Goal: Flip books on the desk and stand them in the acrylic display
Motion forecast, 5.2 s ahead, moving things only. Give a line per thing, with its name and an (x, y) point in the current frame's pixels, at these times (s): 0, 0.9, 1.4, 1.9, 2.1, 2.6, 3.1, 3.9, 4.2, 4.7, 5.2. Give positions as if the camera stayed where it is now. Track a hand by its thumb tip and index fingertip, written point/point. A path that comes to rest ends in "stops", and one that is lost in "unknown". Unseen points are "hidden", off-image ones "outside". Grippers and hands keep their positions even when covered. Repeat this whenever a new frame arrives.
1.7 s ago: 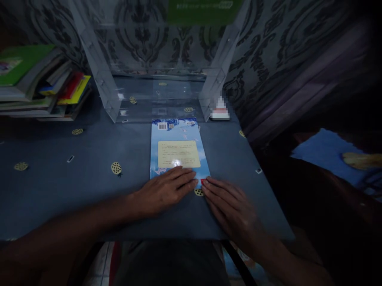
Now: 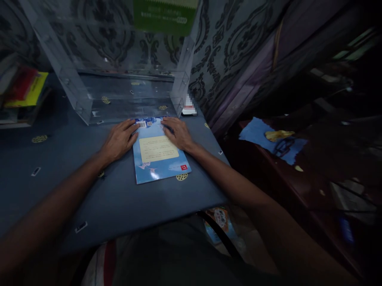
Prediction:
blue fairy tale book: (159, 149) (159, 149) (159, 149) (159, 150) (159, 150) (162, 157) (173, 184) (171, 114) (168, 124) (163, 118) (166, 113)
left hand: (137, 133)/(141, 125) (137, 134)/(140, 125) (137, 134)/(141, 126) (137, 134)/(141, 126) (137, 135)/(141, 127) (139, 141)/(145, 133) (146, 165)/(152, 152) (156, 117)/(153, 123) (160, 134)/(155, 133) (154, 129)/(151, 129) (145, 124)/(144, 113)

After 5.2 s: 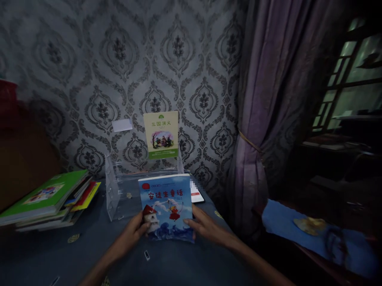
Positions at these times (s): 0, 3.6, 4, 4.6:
blue fairy tale book: (167, 209) (161, 135) stops
left hand: (152, 220)/(153, 208) (150, 136)/(148, 134) (141, 141)/(139, 136) (78, 193)/(62, 186)

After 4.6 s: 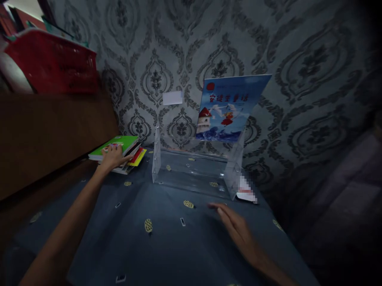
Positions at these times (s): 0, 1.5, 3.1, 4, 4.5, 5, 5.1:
green Journey to the West book: (115, 147) (117, 149) (142, 222) (211, 243) stops
left hand: (133, 154)/(122, 146) (111, 161)/(112, 156) (126, 201)/(126, 196) (191, 208)/(195, 200) (182, 206)/(185, 204) stops
right hand: (217, 208)/(206, 207) (214, 218)/(202, 221) unknown

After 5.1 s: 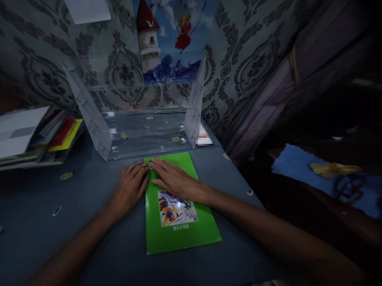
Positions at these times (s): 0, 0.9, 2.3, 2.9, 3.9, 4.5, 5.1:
green Journey to the West book: (177, 201) (174, 198) (176, 199) (176, 200) (169, 213) (164, 203) (165, 209)
left hand: (147, 176)/(151, 171) (172, 186)/(177, 174) (168, 187)/(172, 177) (174, 204)/(175, 188) (163, 231)/(172, 206) (177, 217)/(176, 193) (171, 234)/(177, 209)
right hand: (151, 181)/(145, 165) (186, 162)/(177, 153) outside/(146, 240) (200, 246)/(190, 212) (195, 275)/(183, 240) (190, 262)/(176, 227) (194, 255)/(184, 239)

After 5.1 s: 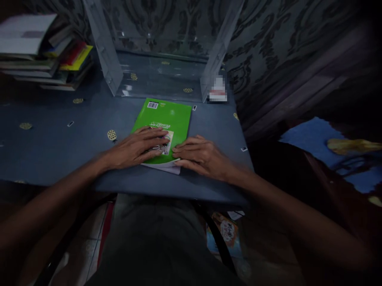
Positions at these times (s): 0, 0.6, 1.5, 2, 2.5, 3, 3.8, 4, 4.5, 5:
green Journey to the West book: (160, 133) (160, 137) (152, 129) (155, 130) (151, 129) (151, 128) (152, 129) (153, 130) (151, 130) (154, 129)
left hand: (161, 152)/(171, 141) (160, 152)/(169, 142) (149, 112)/(150, 112) (151, 114)/(151, 115) (169, 133)/(176, 127) (168, 134)/(176, 127) (166, 130)/(172, 121) (167, 131)/(173, 122) (148, 111)/(148, 106) (147, 112)/(151, 106)
right hand: (175, 164)/(170, 160) (178, 139)/(173, 140) (185, 156)/(179, 141) (188, 156)/(181, 142) (188, 156)/(180, 145) (189, 149)/(183, 148) (185, 151)/(179, 141) (182, 132)/(177, 122) (182, 142)/(176, 126) (144, 174)/(142, 147)

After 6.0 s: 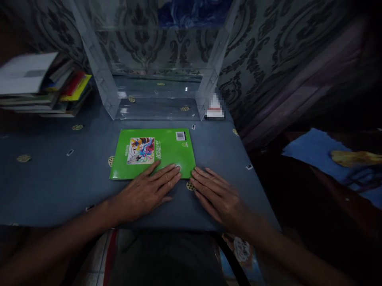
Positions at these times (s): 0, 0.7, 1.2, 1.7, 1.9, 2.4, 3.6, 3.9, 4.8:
green Journey to the West book: (153, 153) (157, 154) (156, 182) (104, 221) (127, 217) (158, 157) stops
left hand: (171, 197)/(184, 177) (136, 187)/(143, 169) (142, 181)/(142, 169) unknown
right hand: (197, 191)/(184, 179) (176, 138)/(174, 129) (184, 147)/(166, 160) (93, 255)/(70, 235) (134, 197)/(125, 169) (180, 124)/(180, 114) (142, 142)/(142, 126) (172, 135)/(166, 125) (184, 121)/(175, 116)

